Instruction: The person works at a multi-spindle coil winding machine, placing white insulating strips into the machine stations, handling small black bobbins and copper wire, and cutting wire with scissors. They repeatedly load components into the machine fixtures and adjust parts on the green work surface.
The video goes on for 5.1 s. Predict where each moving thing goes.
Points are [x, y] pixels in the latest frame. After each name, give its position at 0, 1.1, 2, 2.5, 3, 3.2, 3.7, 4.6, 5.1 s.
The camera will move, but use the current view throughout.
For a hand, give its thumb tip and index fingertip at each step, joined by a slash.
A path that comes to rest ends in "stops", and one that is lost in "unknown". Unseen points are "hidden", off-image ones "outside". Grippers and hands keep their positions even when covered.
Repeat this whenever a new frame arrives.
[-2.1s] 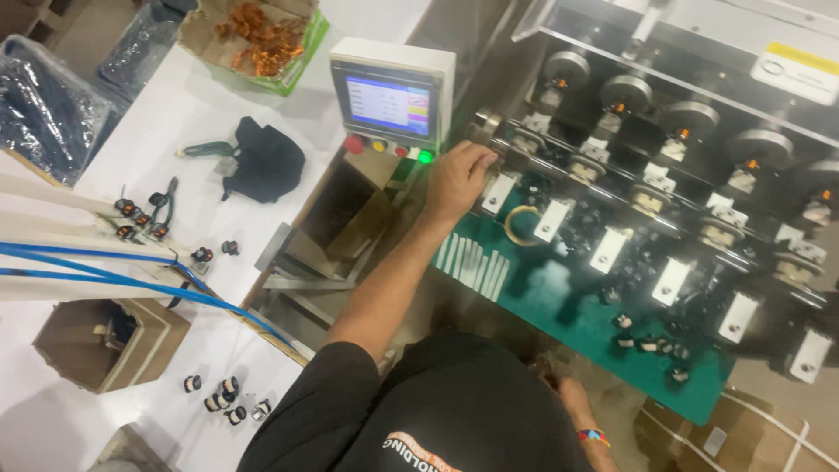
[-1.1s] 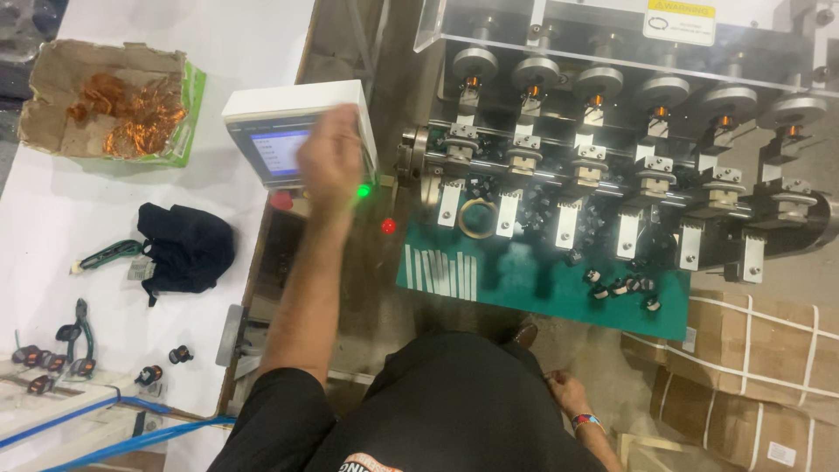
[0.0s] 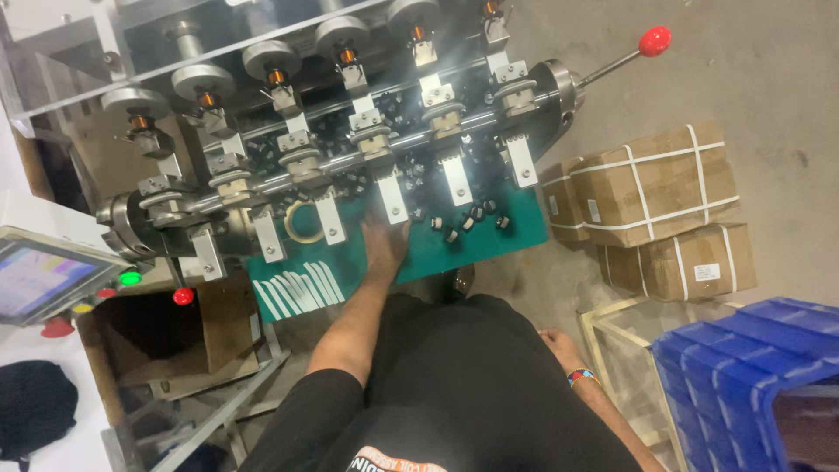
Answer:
small black bobbin: hidden hidden hidden [449, 247] [516, 198] [514, 188] [513, 189] [520, 187] [520, 187]
small black bobbin: hidden hidden hidden hidden hidden hidden [477, 252] [454, 202] [459, 207]
left hand: [408, 223]/[397, 207] [383, 224]/[369, 216] [408, 239]/[426, 240] [433, 245]/[450, 246] [452, 261]/[457, 244] [443, 265]/[443, 248] [468, 254]/[460, 238] [410, 278]/[407, 263] [414, 255]/[405, 232]
right hand: [534, 327]/[533, 329] [546, 311]/[547, 313] [429, 254]/[429, 229] [446, 263]/[447, 224] [508, 201]/[502, 194] [506, 190]/[501, 184] [505, 182]/[496, 184] [456, 195]/[448, 197] [419, 251]/[412, 243]

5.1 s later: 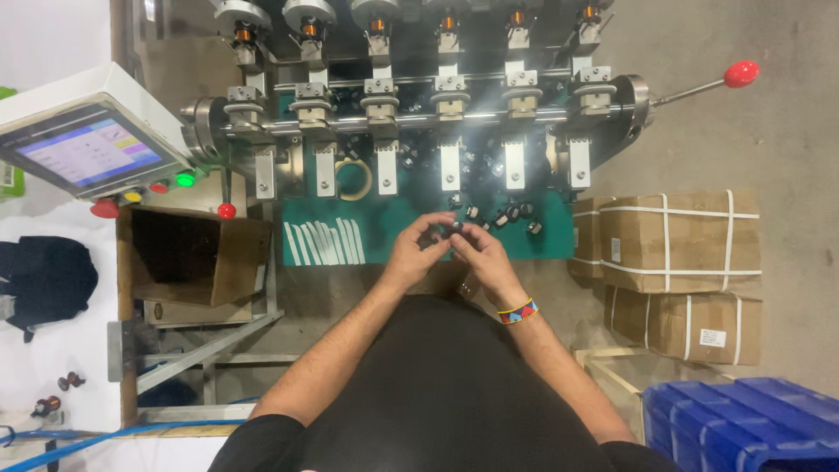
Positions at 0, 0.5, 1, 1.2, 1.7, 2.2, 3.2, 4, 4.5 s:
small black bobbin: [448, 229] [451, 201] [444, 198] stops
small black bobbin: hidden hidden hidden hidden [340, 238] [343, 208] [319, 204] stops
small black bobbin: hidden hidden hidden hidden hidden [312, 257] [251, 227] [249, 207] [257, 205]
left hand: [449, 240]/[446, 217] [409, 252]/[400, 239] [394, 246]/[392, 223] [373, 263]/[380, 250] [361, 237]/[375, 237] [351, 246]/[359, 247] [311, 230]/[314, 247] [301, 239]/[318, 248] [306, 308]/[302, 316]
right hand: [455, 238]/[449, 230] [461, 201]/[455, 205] [414, 224]/[411, 223] [414, 212]/[411, 218] [415, 217]/[409, 217] [376, 220]/[376, 214] [321, 244]/[326, 230] [325, 212]/[313, 217] [468, 214]/[495, 196]

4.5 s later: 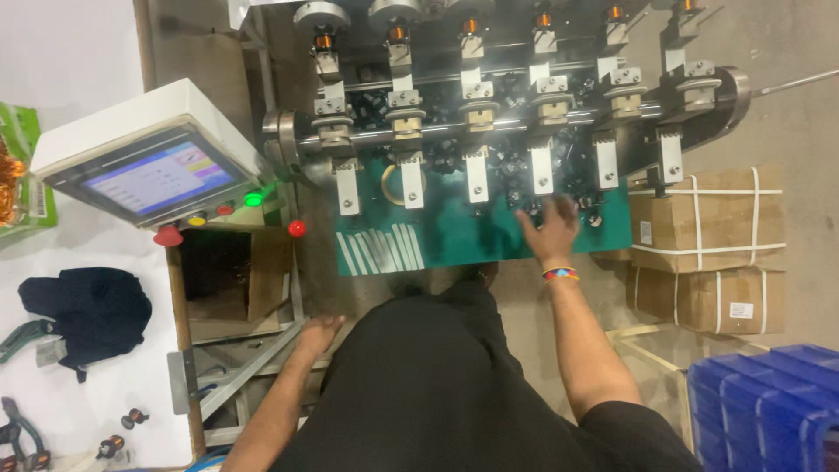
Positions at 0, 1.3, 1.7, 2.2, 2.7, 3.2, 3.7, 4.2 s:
black cloth: [92, 315] [92, 315] [92, 315] [92, 315] [92, 315] [92, 315] [92, 315] [127, 270]
bunch of taped black coils: [561, 210] [522, 211] [517, 214] [519, 232] [439, 258] outside outside hidden
left hand: [346, 315]/[340, 323] [389, 346]/[386, 358] [391, 346]/[388, 358] [392, 337]/[384, 341] [384, 366]/[383, 368] [386, 387]/[382, 376] [242, 311]/[199, 304] [155, 278]/[136, 292]
right hand: [515, 209]/[543, 189] [507, 231]/[504, 210] [506, 226]/[504, 209] [517, 214]/[508, 214] [420, 259]/[422, 260] outside [389, 273]/[382, 255] [437, 309]/[430, 296]

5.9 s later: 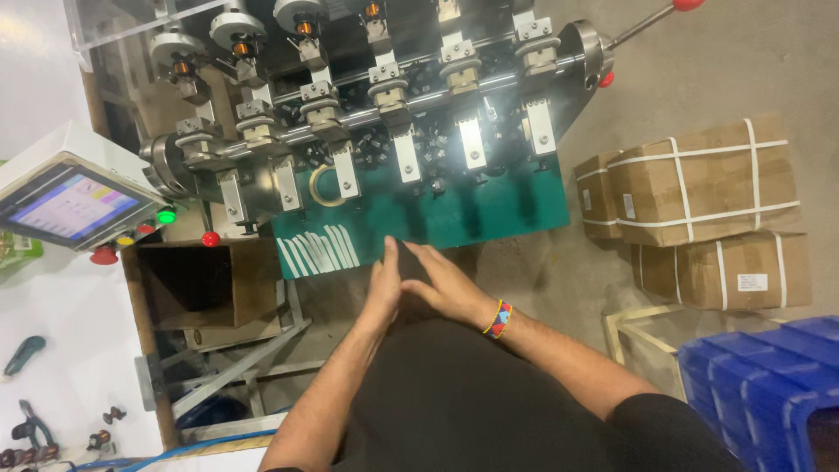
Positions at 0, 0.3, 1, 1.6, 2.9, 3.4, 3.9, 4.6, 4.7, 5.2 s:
black cloth: [410, 269] [519, 225] [441, 244] [319, 252] [63, 342] stops
left hand: [391, 239]/[410, 244] [402, 277]/[415, 276] [322, 291]/[331, 295] [335, 274]/[332, 249] [236, 218]/[254, 223] [234, 218]/[261, 238] [216, 217]/[241, 215] [170, 217]/[211, 209] [174, 224]/[217, 208] [141, 301]/[140, 307]
right hand: [407, 286]/[407, 245] [546, 198]/[557, 186] [478, 226]/[489, 195] [345, 247]/[350, 230] [618, 106]/[636, 96] unknown

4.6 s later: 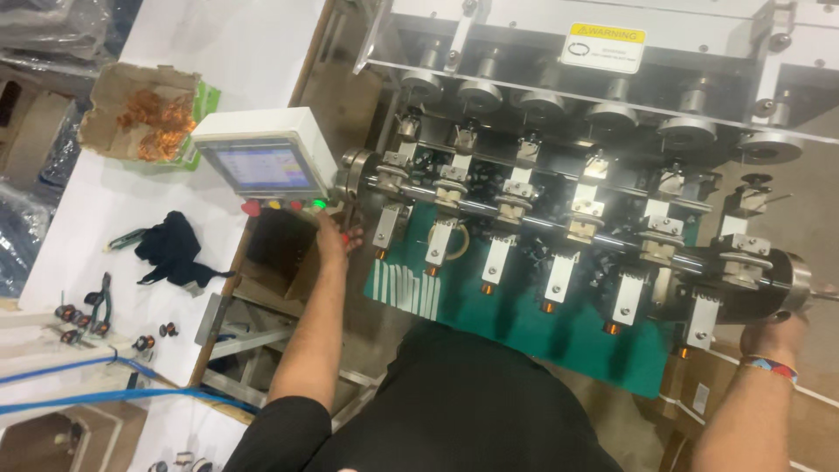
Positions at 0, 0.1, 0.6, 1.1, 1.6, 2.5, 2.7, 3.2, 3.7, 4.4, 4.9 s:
black cloth: [173, 249] [173, 249] [173, 249] [192, 244] [336, 273] [244, 251] [222, 255] [207, 258] stops
roll of masking tape: [450, 240] [450, 240] [450, 240] [450, 240] [450, 240] [450, 240] [460, 243] [440, 291] [540, 389] [543, 389] [549, 390]
white tape strip: hidden hidden hidden hidden hidden hidden hidden hidden [532, 366] [558, 346] [560, 345]
left hand: [315, 199]/[344, 204] [314, 205]/[349, 207] [249, 250]/[244, 254] [210, 255]/[184, 251] [337, 288]/[328, 264] [255, 244]/[240, 243] [235, 248]/[215, 245] [398, 316]/[399, 286] [532, 369]/[526, 353] [550, 331]/[555, 307] [533, 355]/[531, 342]
right hand: [749, 276]/[760, 285] [742, 273]/[755, 281] [541, 360]/[549, 370] [524, 370]/[532, 368] [352, 282]/[359, 259] [391, 299]/[392, 273] [464, 262]/[464, 254] [442, 309]/[451, 299] [532, 395]/[524, 399] [529, 368]/[522, 383] [539, 383]/[523, 383]

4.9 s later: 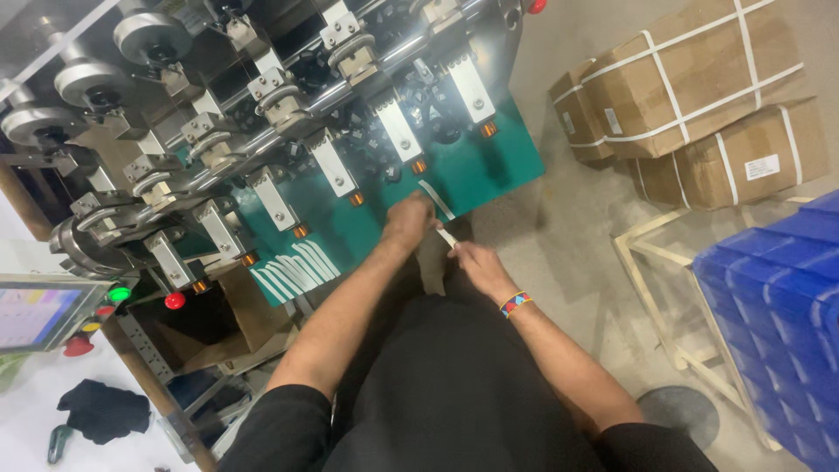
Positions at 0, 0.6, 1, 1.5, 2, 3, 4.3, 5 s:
roll of masking tape: [455, 246] [444, 253] [449, 245] [437, 267] [439, 251] [418, 279] [411, 261] [402, 261]
white tape strip: [443, 233] [429, 204] stops
white tape strip: hidden hidden hidden hidden hidden [407, 268] [401, 222] [401, 222]
left hand: [439, 223]/[429, 215] [429, 242]/[409, 216] [422, 204]/[407, 199] [429, 261]/[418, 253] [410, 212]/[391, 194] [415, 272]/[406, 265] [386, 232]/[365, 212] [382, 238]/[362, 216]
right hand: [456, 243]/[449, 252] [431, 255]/[433, 246] [448, 238]/[445, 256] [425, 274]/[432, 270] [425, 241]/[435, 256] [410, 277]/[411, 274] [402, 259]/[417, 264] [394, 256]/[405, 263]

